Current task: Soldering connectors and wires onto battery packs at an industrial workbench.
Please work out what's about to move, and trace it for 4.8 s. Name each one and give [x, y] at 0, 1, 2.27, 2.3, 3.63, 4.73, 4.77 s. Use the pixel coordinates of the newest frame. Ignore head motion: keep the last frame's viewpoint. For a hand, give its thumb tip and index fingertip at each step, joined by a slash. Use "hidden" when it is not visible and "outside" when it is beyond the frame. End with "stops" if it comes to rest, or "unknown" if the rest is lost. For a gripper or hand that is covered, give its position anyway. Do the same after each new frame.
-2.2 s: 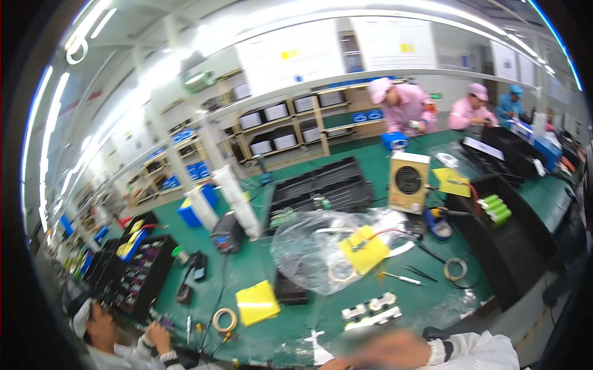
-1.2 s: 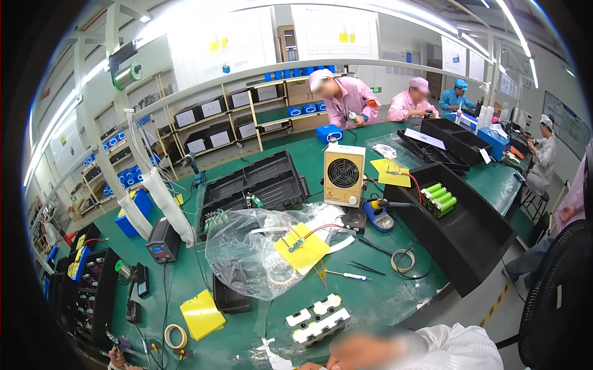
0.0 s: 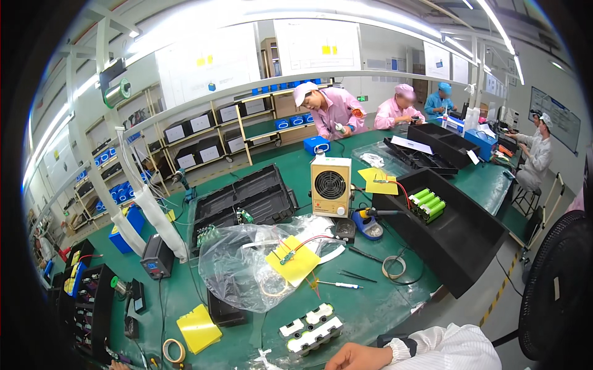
white backing paper strip: hidden hidden hidden hidden [360, 309] [323, 260] [322, 260]
left hand: outside outside outside/[317, 369] outside/[316, 369] outside outside outside
right hand: outside outside outside outside [386, 288]/[383, 288] [333, 260]/[328, 257] [333, 260]/[329, 257]

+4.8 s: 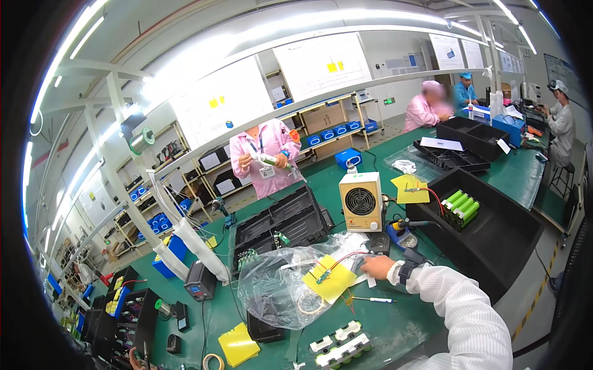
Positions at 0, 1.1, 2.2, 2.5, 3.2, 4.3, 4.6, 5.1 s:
white backing paper strip: [359, 275] [366, 271] hidden hidden hidden [374, 272] [369, 277] [369, 277]
right hand: [370, 274]/[366, 272] [377, 269]/[377, 268] [364, 265]/[364, 262] [363, 263]/[364, 260] [362, 268]/[361, 258] [375, 263]/[369, 256] [386, 333]/[383, 328] [386, 361]/[384, 357]

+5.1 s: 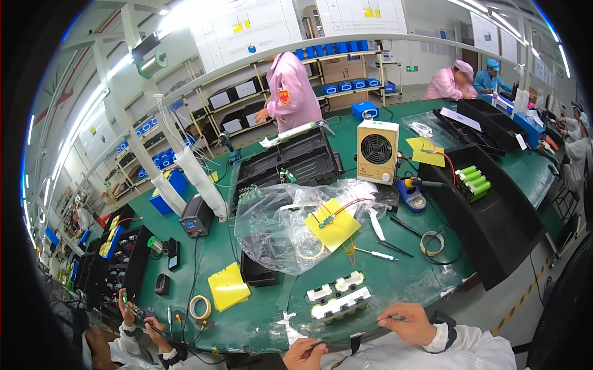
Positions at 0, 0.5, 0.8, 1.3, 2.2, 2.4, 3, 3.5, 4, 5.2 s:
green-cell battery pack with white top: [338, 298] [338, 298] [338, 298] [338, 298] [338, 298] [338, 298] [338, 298] [338, 298] [338, 298] [350, 293]
dark green insulating paper strip: [350, 336] [341, 329] [345, 318] [344, 310] [343, 310] [343, 310] [345, 310] [342, 312] [341, 312] [363, 306]
left hand: [322, 345]/[318, 340] [319, 338]/[314, 335] [323, 335]/[320, 334] [316, 324]/[314, 325] [312, 322]/[311, 323] [312, 322]/[310, 323] [313, 321]/[311, 323] [311, 320]/[309, 321] [311, 322]/[305, 314] [328, 313]/[326, 308]
right hand: [382, 323]/[380, 318] [376, 318]/[375, 314] [378, 307]/[378, 303] [376, 298]/[375, 297] [377, 296]/[375, 296] [377, 296]/[375, 296] [377, 296]/[376, 296] [376, 294]/[374, 292] [373, 296]/[373, 289] [381, 286]/[381, 279]

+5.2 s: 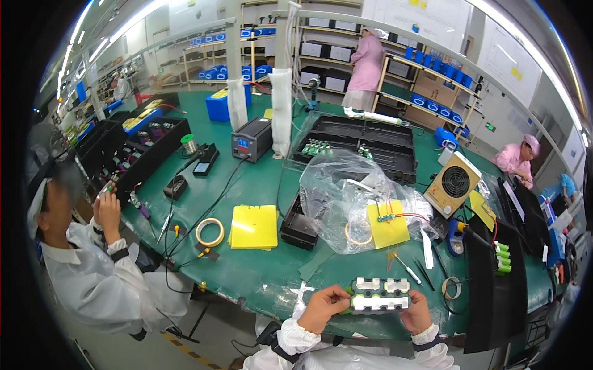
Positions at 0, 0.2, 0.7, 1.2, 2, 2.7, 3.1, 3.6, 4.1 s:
green-cell battery pack with white top: [380, 295] [378, 296] [369, 297] [362, 296] [371, 296] [361, 295] stops
dark green insulating paper strip: [380, 312] [376, 312] [365, 312] [360, 309] stops
left hand: [348, 303]/[348, 298] [345, 301]/[344, 297] [336, 304]/[333, 297] [330, 304]/[329, 292] [314, 312]/[306, 308] [346, 319]/[328, 298] [351, 313]/[329, 292] [354, 308]/[332, 292] [354, 310]/[334, 293]
right hand: [401, 302]/[403, 295] [403, 303]/[403, 296] [398, 305]/[398, 299] [390, 306]/[391, 300] [402, 305]/[405, 292] [374, 317]/[392, 299] [364, 314]/[389, 296] stops

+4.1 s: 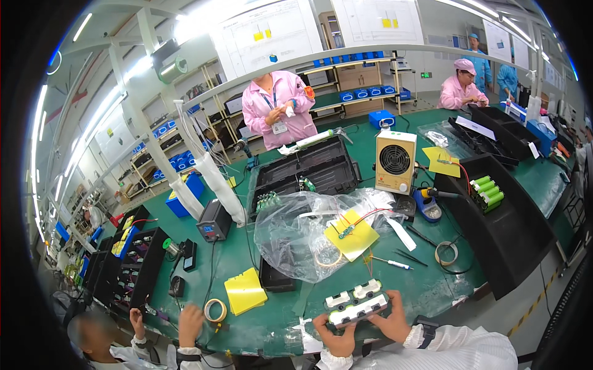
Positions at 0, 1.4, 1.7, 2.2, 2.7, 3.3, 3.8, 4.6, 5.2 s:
left hand: [355, 321]/[329, 315] [331, 324]/[329, 319] [329, 323]/[330, 320] [328, 322]/[330, 320] [328, 323]/[330, 319] [329, 321]/[330, 320] [331, 322]/[330, 319] [332, 338]/[325, 332] [355, 346]/[339, 333]
right hand: [368, 317]/[382, 296] [387, 307]/[382, 298] [387, 306]/[383, 299] [387, 305]/[383, 299] [388, 303]/[383, 298] [388, 302]/[383, 298] [388, 302]/[383, 298] [387, 304]/[381, 288] [380, 316]/[372, 287]

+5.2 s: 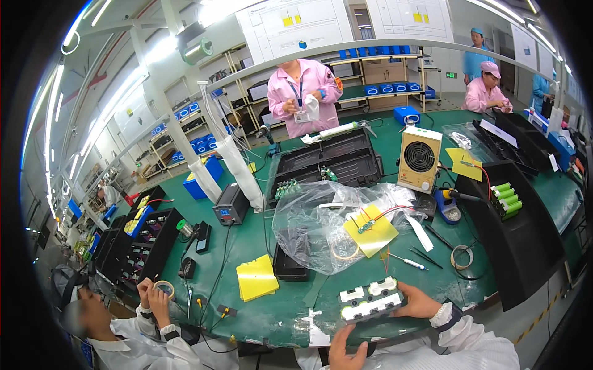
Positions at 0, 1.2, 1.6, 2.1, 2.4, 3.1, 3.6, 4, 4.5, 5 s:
green-cell battery pack with white top: [372, 301] [362, 301] [363, 301] [349, 305] [353, 304] [355, 305] [367, 303] [367, 302] [369, 296] [369, 296]
left hand: [361, 343]/[347, 328] [364, 330]/[343, 306] [365, 326]/[341, 314] [341, 328]/[322, 311] [319, 313]/[319, 308] [318, 310]/[319, 309] [342, 306]/[334, 312] [347, 306]/[337, 309] [311, 309]/[307, 309] [273, 257]/[280, 252]
right hand: [390, 314]/[385, 285] [378, 331]/[380, 323] [386, 297]/[375, 270] [375, 304]/[360, 278] [367, 293]/[373, 289] [370, 295]/[381, 299] [377, 294]/[389, 297] [379, 292]/[386, 295] [401, 261]/[407, 274] [427, 265]/[430, 272]

